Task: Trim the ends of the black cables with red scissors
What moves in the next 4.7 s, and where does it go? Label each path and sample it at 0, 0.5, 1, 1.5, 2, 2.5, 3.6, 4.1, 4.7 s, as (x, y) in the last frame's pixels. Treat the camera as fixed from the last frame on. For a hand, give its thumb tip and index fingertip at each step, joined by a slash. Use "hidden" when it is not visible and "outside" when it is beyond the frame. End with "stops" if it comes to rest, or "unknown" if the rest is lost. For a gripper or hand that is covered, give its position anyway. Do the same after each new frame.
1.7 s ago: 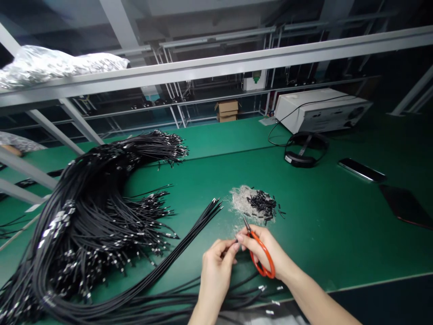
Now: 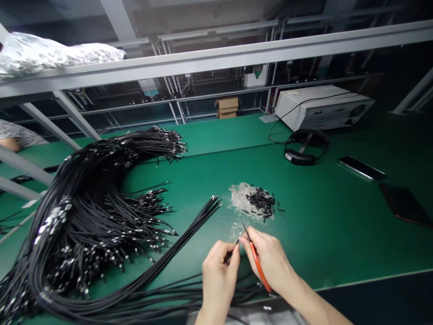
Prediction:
red scissors: (256, 258) (253, 258) (252, 253) (262, 244) (274, 297) (258, 236) (257, 258) (255, 251) (263, 244)
black cable: (231, 252) (232, 246) (230, 245) (232, 242) (239, 279) (239, 279) hidden hidden hidden
black cable: hidden hidden hidden hidden (197, 224) (219, 241) (234, 245) (234, 244) (240, 242)
left hand: (238, 247)/(240, 255) (239, 240)/(239, 249) (238, 238)/(237, 248) (236, 239)/(238, 251) (195, 226)/(196, 223) (212, 249)/(211, 250) (240, 241)/(242, 248) (241, 237)/(243, 245) (246, 241)/(249, 249)
right hand: (243, 237)/(245, 246) (244, 247)/(248, 247) (245, 238)/(247, 243) (243, 227)/(241, 228) (268, 294)/(274, 301) (246, 214)/(243, 226) (246, 249)/(251, 245) (249, 237)/(250, 244) (243, 229)/(243, 237)

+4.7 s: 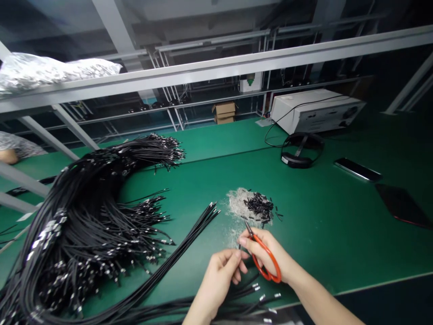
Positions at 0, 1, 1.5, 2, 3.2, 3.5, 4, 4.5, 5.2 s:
red scissors: (261, 253) (249, 262) (262, 264) (260, 267) (263, 256) (264, 252) (258, 262) (259, 261) (256, 265)
left hand: (244, 250)/(248, 258) (242, 251)/(245, 262) (242, 248)/(241, 263) (243, 248)/(240, 265) (245, 251)/(243, 254) (239, 251)/(239, 256) (236, 250)/(239, 260) (239, 251)/(239, 252) (240, 255)/(240, 258)
right hand: (241, 237)/(241, 246) (243, 242)/(244, 251) (250, 258)/(255, 251) (250, 255)/(254, 252) (242, 240)/(243, 247) (245, 232)/(243, 238) (239, 244)/(238, 248) (242, 243)/(242, 248) (245, 244)/(247, 252)

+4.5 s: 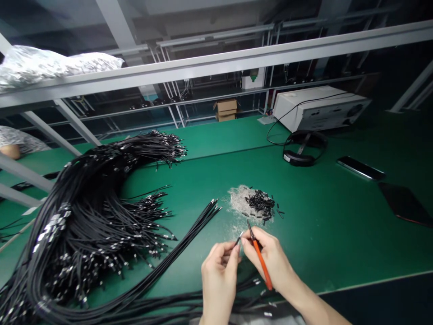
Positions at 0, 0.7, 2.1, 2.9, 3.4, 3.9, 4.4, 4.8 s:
red scissors: (260, 256) (257, 260) (262, 252) (288, 259) (265, 262) (258, 255) (259, 259) (258, 266)
black cable: (235, 244) (237, 247) (236, 243) (238, 287) (238, 287) hidden hidden hidden
black cable: hidden hidden hidden (195, 229) (195, 229) (223, 251) (236, 248) (234, 252)
left hand: (240, 246)/(240, 247) (241, 250)/(241, 253) (239, 244)/(241, 252) (192, 230)/(194, 229) (192, 230)/(194, 232) (221, 260)/(223, 256) (239, 252)/(242, 250) (239, 253)/(242, 252)
right hand: (243, 238)/(243, 243) (246, 240)/(248, 247) (243, 235)/(241, 241) (267, 253)/(270, 257) (247, 252)/(251, 258) (240, 233)/(242, 243) (243, 236)/(244, 247) (246, 248)/(245, 252)

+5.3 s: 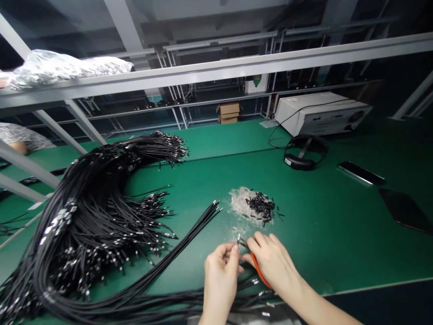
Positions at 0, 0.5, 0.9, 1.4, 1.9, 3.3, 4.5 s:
red scissors: (256, 265) (256, 257) (258, 254) (258, 251) (263, 253) (260, 256) (258, 262)
right hand: (247, 253)/(250, 249) (249, 245)/(252, 248) (247, 240)/(251, 244) (240, 233)/(239, 239) (242, 241)/(241, 249) (248, 239)/(250, 245) (246, 248)/(249, 247)

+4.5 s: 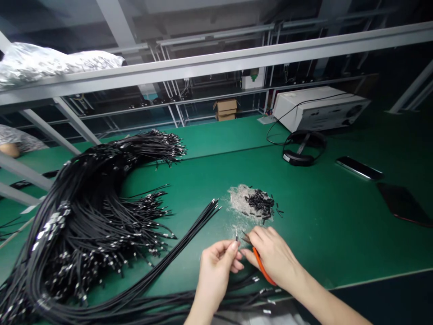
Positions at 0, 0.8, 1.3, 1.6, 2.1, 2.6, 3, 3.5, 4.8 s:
red scissors: (258, 260) (266, 258) (260, 289) (251, 281) (267, 256) (257, 251) (259, 255) (251, 260) (262, 248)
black cable: (235, 242) (241, 258) (183, 289) (183, 289) (183, 289) hidden hidden hidden hidden
black cable: hidden hidden hidden hidden (197, 230) (227, 247) (233, 247) (233, 249) (235, 241)
left hand: (239, 243)/(242, 249) (246, 250)/(247, 255) (228, 234)/(233, 226) (228, 234)/(232, 226) (191, 237)/(194, 234) (220, 254)/(224, 255) (237, 248)/(242, 250) (236, 245)/(240, 252) (237, 241)/(239, 248)
right hand: (246, 247)/(249, 245) (249, 242)/(247, 244) (237, 272)/(235, 274) (231, 259)/(237, 262) (253, 238)/(256, 241) (240, 231)/(242, 239) (240, 236)/(244, 246) (244, 242)/(244, 249) (243, 234)/(243, 240)

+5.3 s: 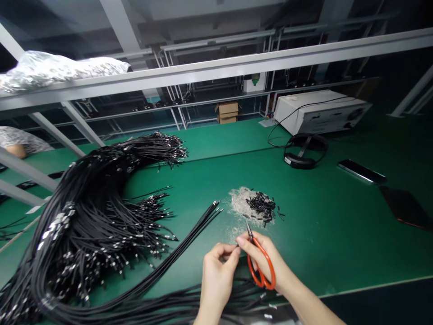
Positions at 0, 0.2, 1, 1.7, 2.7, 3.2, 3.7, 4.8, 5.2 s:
right hand: (242, 236)/(240, 245) (242, 239)/(243, 250) (245, 263)/(250, 250) (246, 253)/(249, 251) (241, 242)/(242, 249) (240, 238)/(241, 244) (239, 242)/(241, 248) (248, 241)/(248, 249) (246, 240)/(248, 244)

